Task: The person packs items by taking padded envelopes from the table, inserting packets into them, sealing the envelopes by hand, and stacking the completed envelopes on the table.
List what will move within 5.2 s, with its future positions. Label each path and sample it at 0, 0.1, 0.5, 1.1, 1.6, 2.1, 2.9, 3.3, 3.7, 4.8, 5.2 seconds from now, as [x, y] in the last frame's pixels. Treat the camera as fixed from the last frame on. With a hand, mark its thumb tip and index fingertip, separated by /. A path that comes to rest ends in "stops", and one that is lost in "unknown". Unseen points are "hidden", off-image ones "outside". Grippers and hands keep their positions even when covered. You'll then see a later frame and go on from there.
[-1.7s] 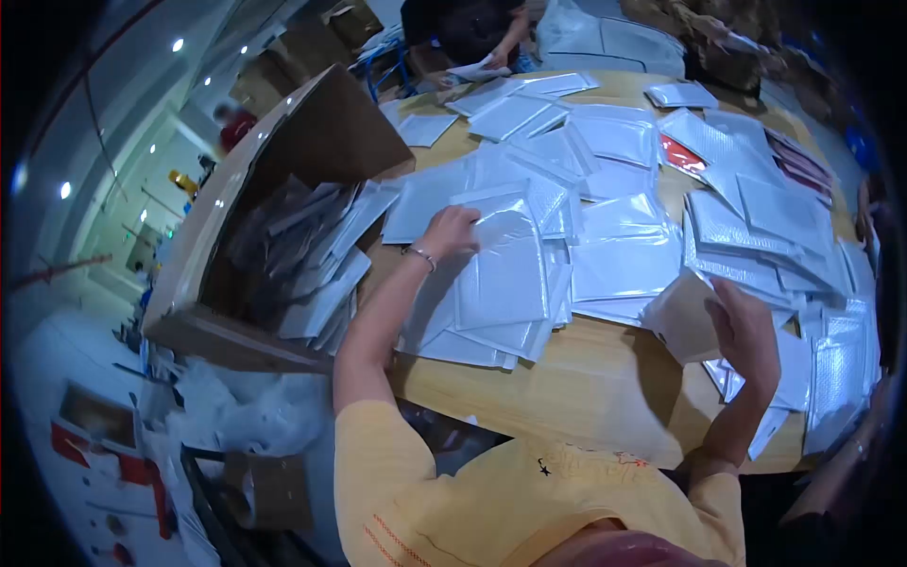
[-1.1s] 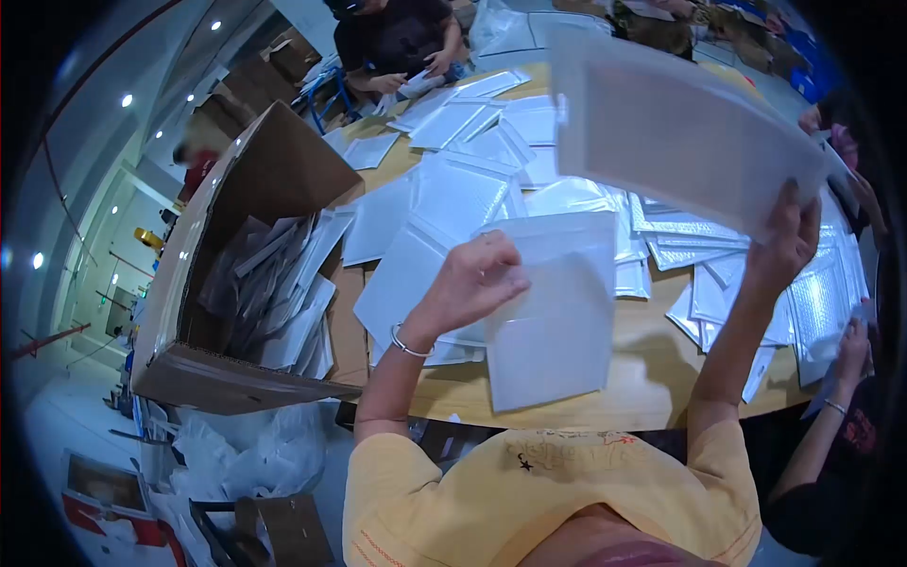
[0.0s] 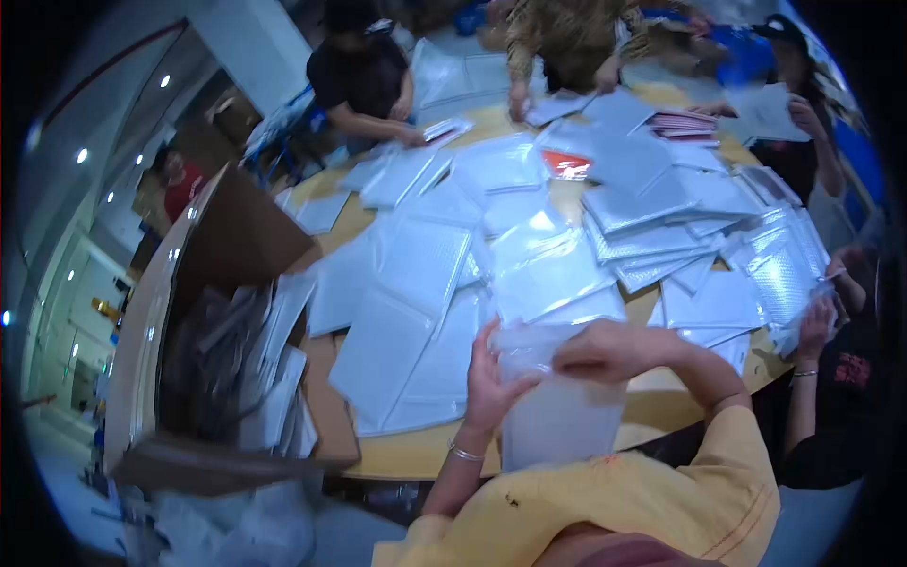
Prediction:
white padded envelope: [560, 404] [562, 405] [556, 392] [545, 393] [543, 401] [547, 410] [602, 208] stops
white padded envelope: [380, 354] [380, 354] [380, 354] [380, 354] [380, 354] [380, 354] [388, 352] [428, 360] [471, 370] [554, 391] [557, 390]
orange packet with white back: [550, 276] [550, 276] [550, 276] [550, 276] [550, 276] [550, 276] [550, 276] [552, 284] [581, 195] [557, 242] [547, 304]
left hand: [532, 361]/[513, 339] [533, 379]/[528, 360] [517, 375]/[513, 363] [500, 373]/[498, 360] [497, 372]/[495, 361] [477, 397]/[489, 385] [371, 349]/[348, 332] [399, 378]/[374, 356] [443, 358]/[440, 332] [520, 388]/[520, 371] [527, 383]/[522, 368]
right hand: [581, 373]/[574, 371] [552, 359]/[557, 349] [619, 272]/[622, 287] [710, 353]/[712, 363] [576, 353]/[568, 328] [596, 353]/[576, 346] [538, 286]/[527, 254] [537, 299]/[522, 270] [611, 178]/[606, 162] [598, 156]/[606, 132] [563, 262]/[558, 257]

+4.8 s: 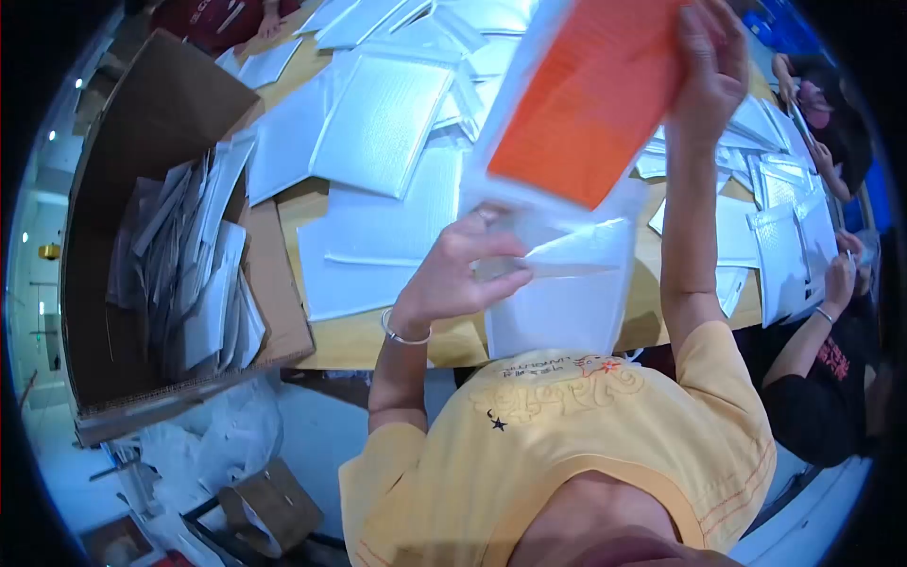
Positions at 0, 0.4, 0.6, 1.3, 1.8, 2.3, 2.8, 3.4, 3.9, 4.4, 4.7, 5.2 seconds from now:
white padded envelope: [560, 283] [570, 284] [550, 282] [547, 282] [531, 276] [517, 272] [524, 287] [523, 258] [593, 135] [645, 31] stops
white padded envelope: [380, 120] [380, 120] [380, 120] [380, 120] [380, 120] [380, 120] [380, 120] [380, 120] [380, 120] [360, 118] [357, 207] [392, 246]
orange packet with white back: [588, 96] [574, 170] hidden hidden hidden hidden hidden hidden hidden hidden hidden hidden
white adhesive liner strip: hidden hidden hidden [496, 198] [684, 215] [603, 216] hidden hidden hidden hidden hidden hidden
left hand: [520, 275]/[523, 253] [534, 272]/[531, 252] [552, 265]/[548, 248] [518, 248]/[511, 223] [492, 239]/[490, 218] [473, 240]/[472, 220] [478, 239]/[481, 217] [434, 221]/[427, 186] [356, 196]/[325, 187] [349, 184]/[326, 166] [391, 275]/[363, 254] [386, 288]/[381, 270]
right hand: [684, 16]/outside [617, 122]/[612, 112] [574, 243]/[560, 233] [498, 190]/[506, 184] [725, 181]/[717, 166] [609, 189]/[601, 181] [571, 218]/[556, 193] [549, 171]/[553, 178] outside [695, 374]/[695, 370] [671, 312]/[671, 293] [513, 153]/[527, 111]

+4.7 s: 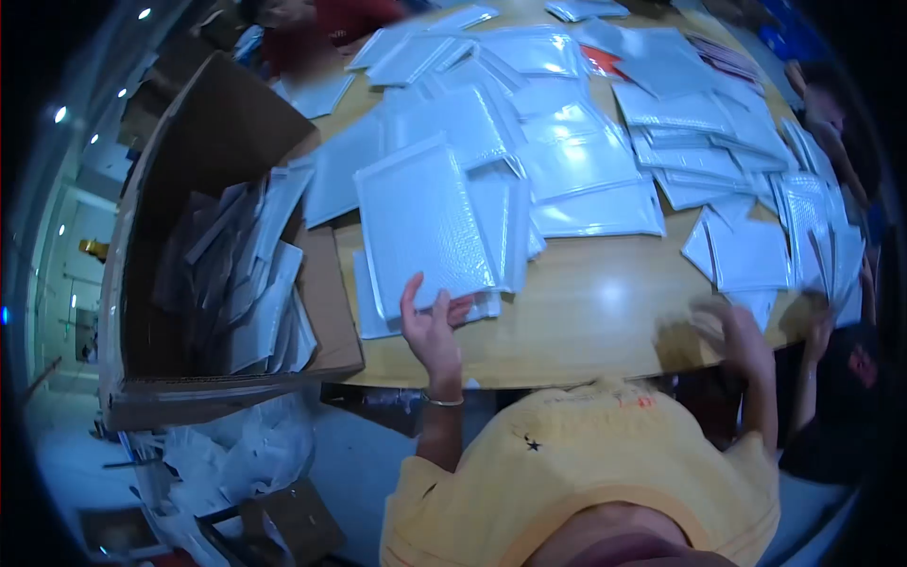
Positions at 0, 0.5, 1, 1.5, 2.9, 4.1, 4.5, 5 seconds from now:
white padded envelope: [422, 227] [455, 264] [456, 264] [473, 260] [591, 275] [577, 304] [572, 314] [575, 322]
orange packet with white back: [581, 167] [581, 167] [592, 189] [597, 206] [583, 262] hidden hidden hidden
white adhesive liner strip: hidden hidden hidden hidden hidden [756, 233] [661, 316] [672, 303]
left hand: [445, 296]/[420, 275] [439, 309]/[435, 293] [424, 251]/[412, 235] [423, 278]/[408, 271] [581, 293]/[570, 280] [537, 277]/[536, 259] [535, 269]/[533, 255] [513, 301]/[521, 288]
right hand: [702, 331]/[702, 312] [555, 187]/[567, 149] [575, 237]/[558, 183] [572, 202]/[571, 190] [615, 253]/[603, 237] [766, 166]/[758, 158] [619, 273]/[611, 253] [628, 259]/[624, 259]

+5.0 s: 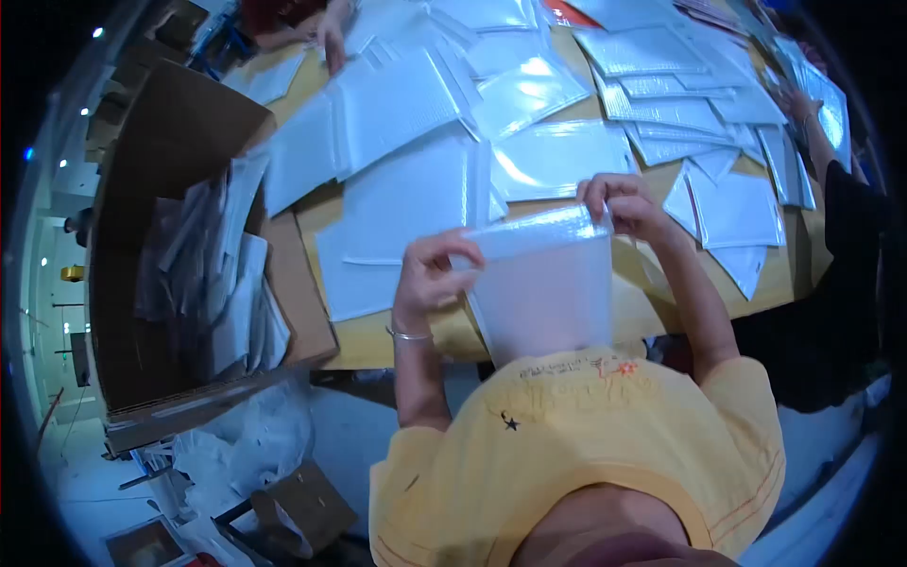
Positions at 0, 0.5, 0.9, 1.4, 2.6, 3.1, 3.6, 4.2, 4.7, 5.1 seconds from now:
white padded envelope: [546, 291] [557, 260] [470, 10] [516, 153] [542, 173] [542, 191] [560, 174] [753, 243] [743, 232] [844, 128]
left hand: [474, 276]/[479, 262] [421, 215]/[417, 193] [424, 212]/[420, 203] [428, 211]/[426, 200] [427, 210]/[426, 202] [429, 210]/[429, 202] [410, 305]/[425, 262] outside [191, 545]/[207, 540] outside
right hand: [598, 223]/[593, 222] [590, 200]/[590, 198] outside [553, 83]/[559, 88] [570, 106]/[569, 110] [576, 136]/[575, 137] [604, 118]/[592, 103] [631, 114]/[627, 62] [595, 106]/[590, 82] [632, 72]/[627, 52]

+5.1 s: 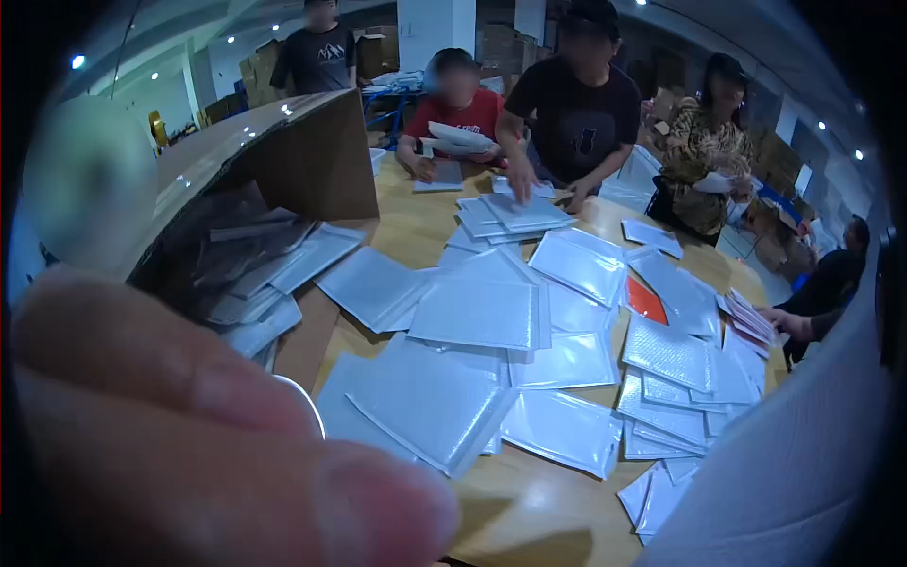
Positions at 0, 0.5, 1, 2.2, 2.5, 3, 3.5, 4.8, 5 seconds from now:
white padded envelope: [794, 454] [700, 564] [649, 464] [635, 476] [634, 471] [621, 480] [597, 490] [558, 525] [554, 528]

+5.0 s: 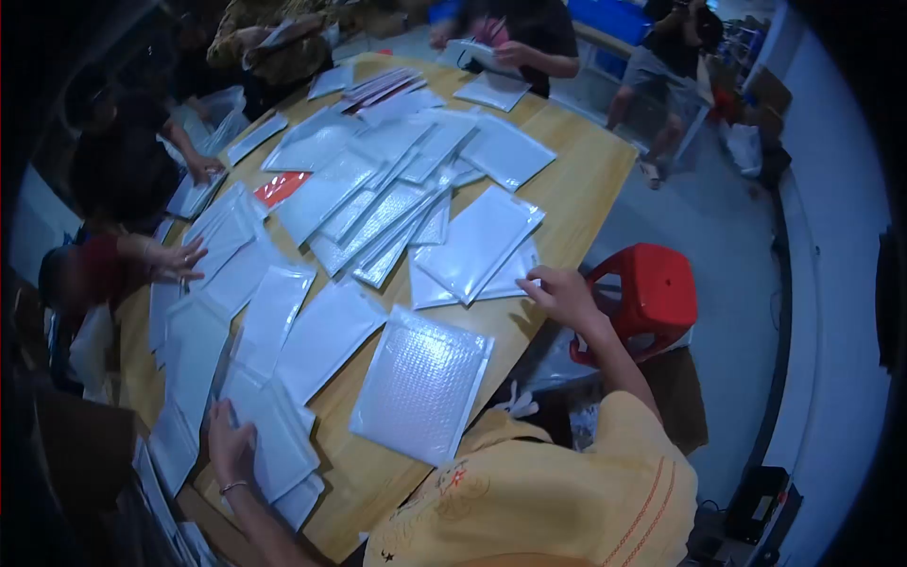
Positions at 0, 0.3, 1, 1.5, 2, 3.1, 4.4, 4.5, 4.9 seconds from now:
white padded envelope: [421, 386] [421, 386] [408, 395] [337, 380] [163, 311] [144, 361] stops
white padded envelope: hidden hidden [247, 426] [233, 431] [214, 431] [246, 450] [344, 452] [327, 443] [332, 441]
orange packet with white back: [276, 315] [276, 315] [276, 315] [276, 315] [276, 315] [255, 260] [273, 328] [281, 343] [336, 395]
left hand: [245, 429]/[226, 405] [245, 426]/[221, 394] [246, 455]/[236, 453] [232, 453]/[223, 456] [206, 477]/[206, 485] [244, 483]/[234, 492] [318, 443]/[313, 442] [309, 438]/[306, 436] [320, 433]/[314, 433]
right hand: [529, 290]/[534, 287] [658, 299]/[663, 300] [428, 355]/[425, 319] [395, 315]/[385, 301] [230, 231]/[231, 229] [237, 257]/[229, 245] [222, 275]/[212, 287] [238, 315]/[227, 324] [331, 390]/[322, 399]

